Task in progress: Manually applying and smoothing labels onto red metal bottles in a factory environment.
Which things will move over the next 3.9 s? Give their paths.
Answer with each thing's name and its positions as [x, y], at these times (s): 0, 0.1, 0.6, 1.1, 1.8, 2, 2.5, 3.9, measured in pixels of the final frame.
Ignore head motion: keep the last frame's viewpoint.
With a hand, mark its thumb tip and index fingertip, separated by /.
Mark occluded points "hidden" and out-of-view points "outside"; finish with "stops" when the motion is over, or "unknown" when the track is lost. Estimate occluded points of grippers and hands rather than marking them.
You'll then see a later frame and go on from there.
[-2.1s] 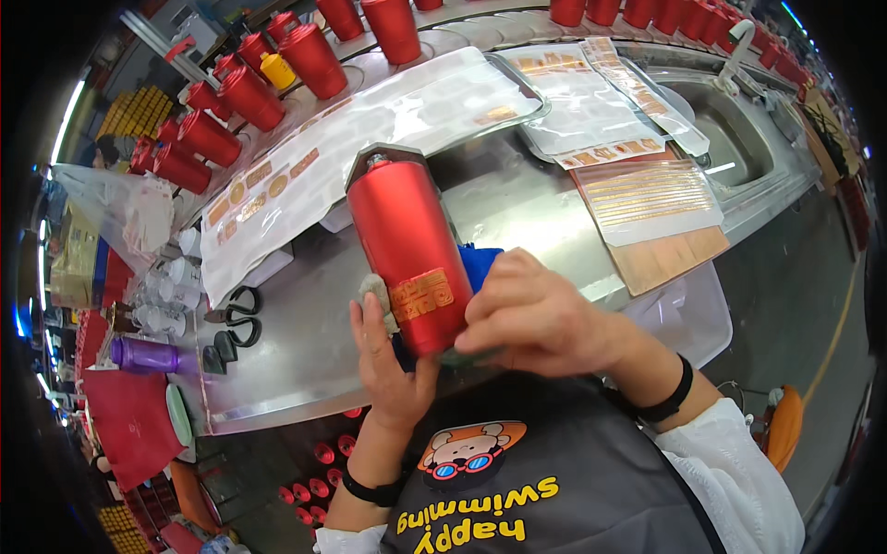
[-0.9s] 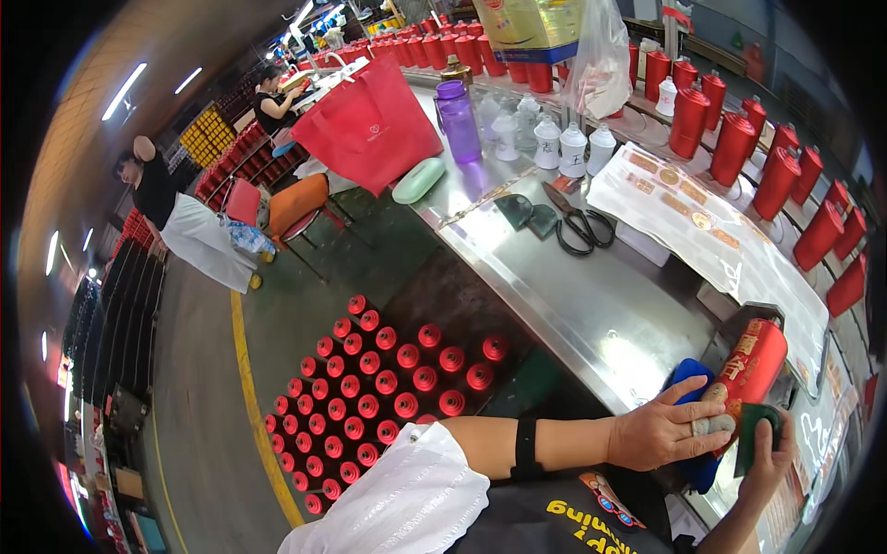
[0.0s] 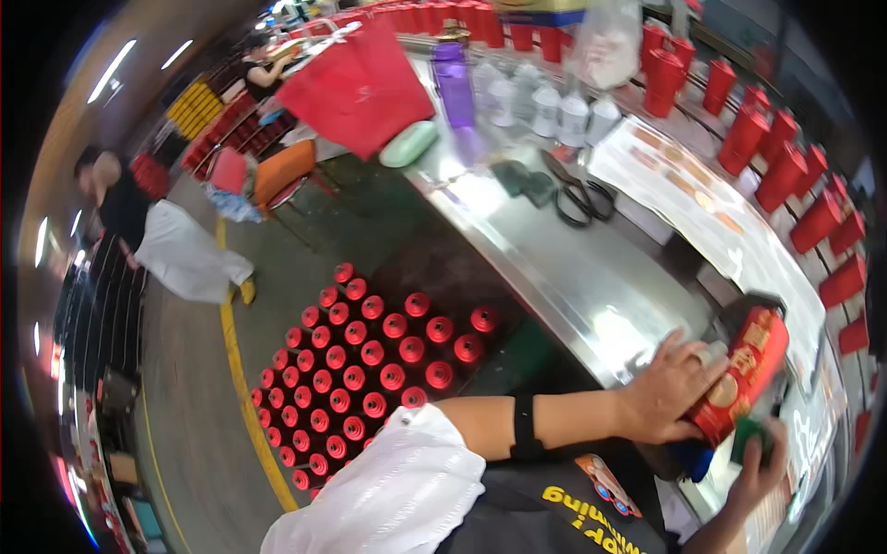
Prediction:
red metal bottle: [741, 374] [734, 369] [715, 360] [716, 362] [714, 364] [720, 363] [725, 364] [702, 340]
green squeegee: [750, 439] [746, 433] [711, 431] [722, 422] [750, 392] [748, 398] [739, 421] hidden
left hand: [691, 434]/[722, 359] [684, 433]/[713, 354] [670, 423]/[702, 345] [672, 427]/[705, 350] [668, 424]/[700, 346] [677, 420]/[708, 353] [681, 424]/[723, 385] [673, 406]/[684, 323]
right hand: [733, 448]/[748, 434] [728, 439]/[747, 422] [698, 464]/[719, 443] [724, 424]/[732, 413] [745, 394]/[757, 384] [740, 405]/[749, 398] [741, 416]/[747, 409] [738, 517]/[743, 506]

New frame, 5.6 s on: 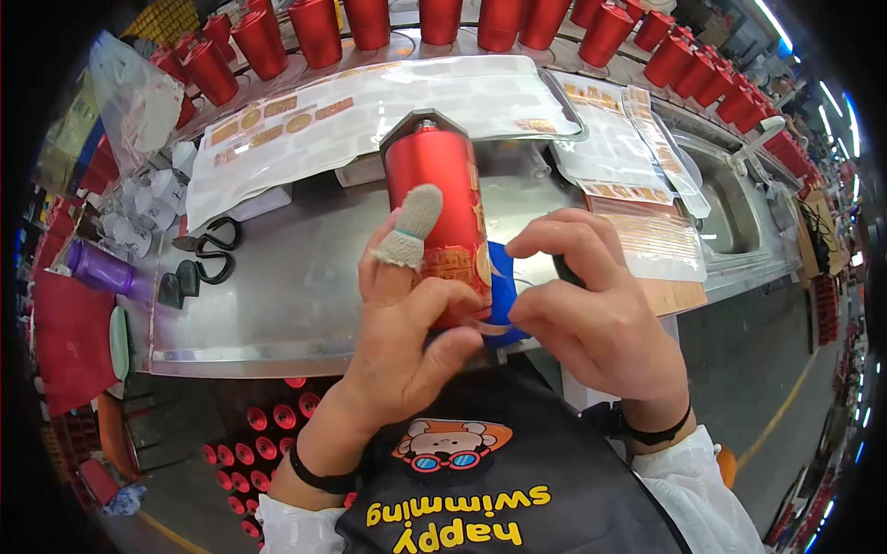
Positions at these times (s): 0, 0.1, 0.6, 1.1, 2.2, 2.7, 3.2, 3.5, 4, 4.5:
thin gold decal strip: [489, 327] [484, 324] [490, 330] [494, 326] [467, 317] [480, 314] [479, 315] [480, 315] [488, 315] [497, 312]
left hand: [488, 357]/[462, 262] [450, 324]/[432, 325] [462, 344]/[430, 279] [426, 327]/[394, 260] [418, 320]/[403, 311] [438, 312]/[396, 272] [432, 312]/[397, 271] [433, 311]/[395, 270] [428, 341]/[428, 344] [437, 341]/[458, 340]
right hand: [535, 326]/[533, 314] [527, 321]/[534, 309] [539, 315]/[549, 307] [539, 322]/[549, 312] [521, 315]/[531, 310] [530, 312]/[535, 310] [531, 313]/[536, 309] [530, 312]/[536, 308] [531, 311]/[535, 319] [536, 309]/[536, 310]

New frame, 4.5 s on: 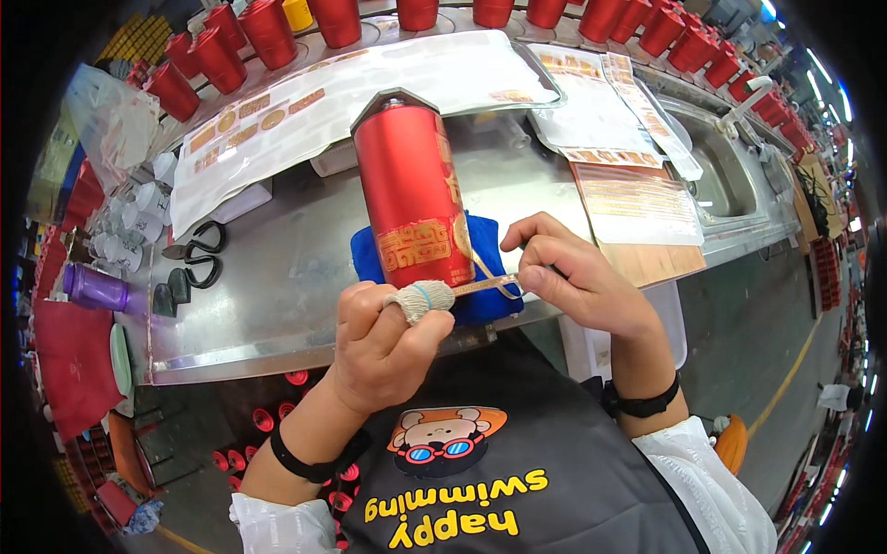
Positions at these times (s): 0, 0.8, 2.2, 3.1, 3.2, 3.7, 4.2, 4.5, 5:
green squeegee: hidden hidden [547, 270] [544, 272] [536, 272] [535, 272] [532, 273] [530, 271] [525, 273]
thin gold decal strip: [482, 285] [473, 285] [480, 285] [470, 288] stops
right hand: [523, 279]/[524, 281] [514, 280]/[513, 279] [512, 276]/[521, 285] [508, 283]/[510, 282] [505, 285]/[503, 278] [501, 285]/[499, 279] [499, 283]/[504, 287] [496, 287]/[493, 279] [491, 286]/[498, 287]

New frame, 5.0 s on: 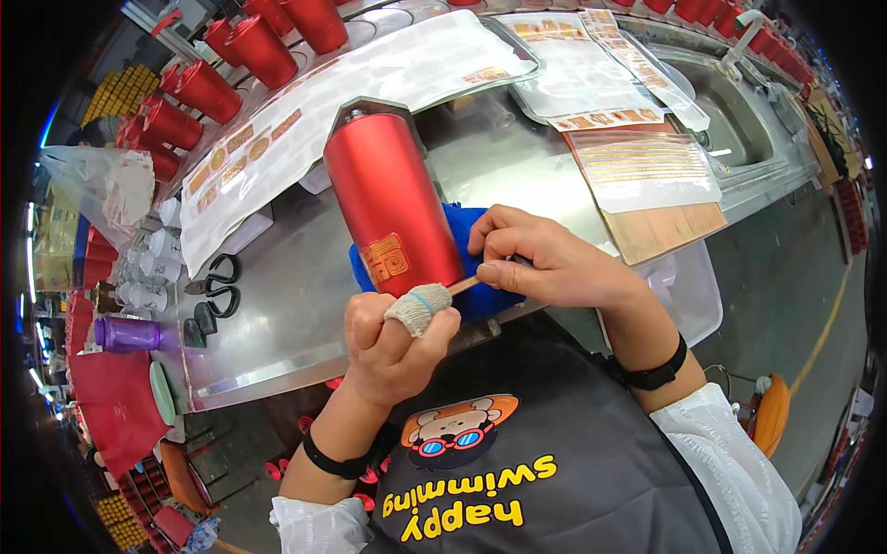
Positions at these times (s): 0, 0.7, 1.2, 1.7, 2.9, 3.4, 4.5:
thin gold decal strip: [462, 285] [453, 289] [457, 287] [459, 283] [441, 296] [438, 296] [431, 301]
left hand: [427, 313]/[446, 317] [421, 315]/[437, 317] [426, 314]/[447, 317] [432, 320]/[456, 314] [421, 293]/[355, 242] [412, 300]/[351, 251] [409, 314]/[371, 287]
right hand: [484, 280]/[494, 278] [475, 284]/[482, 276] [472, 286]/[479, 275] [471, 286]/[475, 274] [451, 300]/[456, 245] stops

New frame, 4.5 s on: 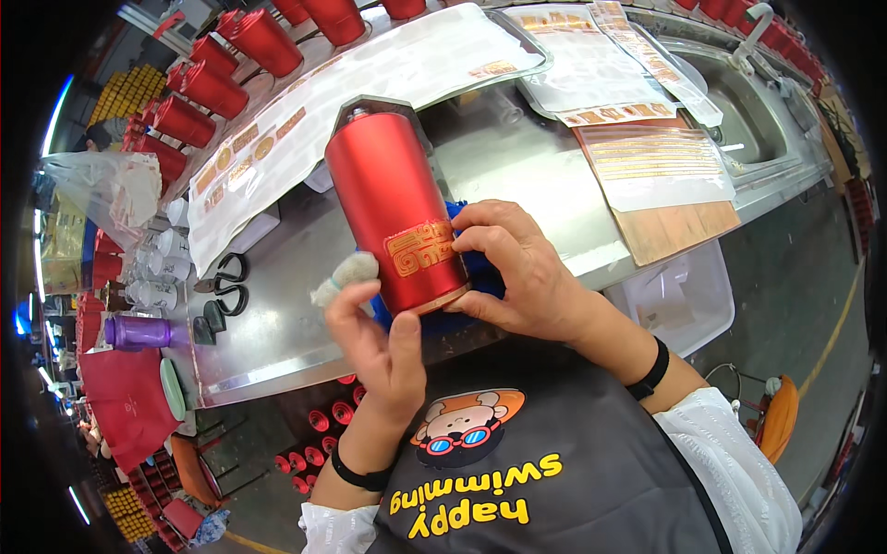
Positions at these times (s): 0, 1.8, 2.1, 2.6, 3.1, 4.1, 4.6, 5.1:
green squeegee: hidden [453, 316] [455, 314] [460, 310] [465, 310] [460, 312] [453, 319] [475, 312]
thin gold decal strip: [438, 302] [420, 306] [420, 306] [423, 303] [435, 299] [421, 305] [421, 305] [430, 301]
left hand: [416, 315]/[378, 287] [417, 302]/[373, 249] [413, 301]/[371, 249] [428, 296]/[362, 245] [439, 292]/[393, 230] [437, 297]/[378, 243] [432, 294]/[379, 237] [421, 308]/[356, 253]
right hand: [456, 305]/[460, 247] [499, 323]/[469, 308] [503, 319]/[469, 306] [505, 314]/[475, 304] [506, 312]/[477, 302] [500, 315]/[478, 305] [493, 311]/[484, 310] [503, 319]/[490, 314]

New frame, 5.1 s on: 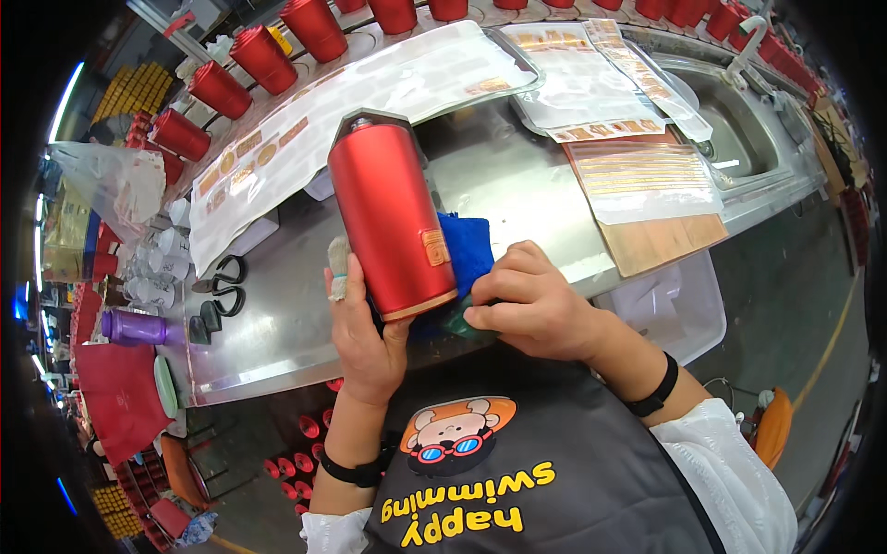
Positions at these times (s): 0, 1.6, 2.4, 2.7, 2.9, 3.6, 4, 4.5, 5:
red metal bottle: [392, 219] [377, 244] [383, 239] [385, 240] [387, 238] [400, 232] stops
thin gold decal strip: [420, 306] [414, 338] [420, 334] [421, 335] [423, 334] [431, 331] [438, 322] stops
left hand: [411, 312]/[351, 258] [407, 328]/[329, 275] [403, 329]/[333, 270] [414, 328]/[335, 269] [412, 327]/[336, 269] [431, 316]/[359, 257] [445, 310]/[357, 245] [442, 319]/[364, 237] [391, 217]/[346, 182]
right hand: [490, 326]/[477, 320] [654, 94]/[675, 110] [674, 100]/[683, 101] [677, 98]/[686, 99] [661, 80]/[668, 78] [510, 29]/[516, 24] [465, 68]/[473, 60] [388, 192]/[403, 172] [379, 180]/[392, 165]

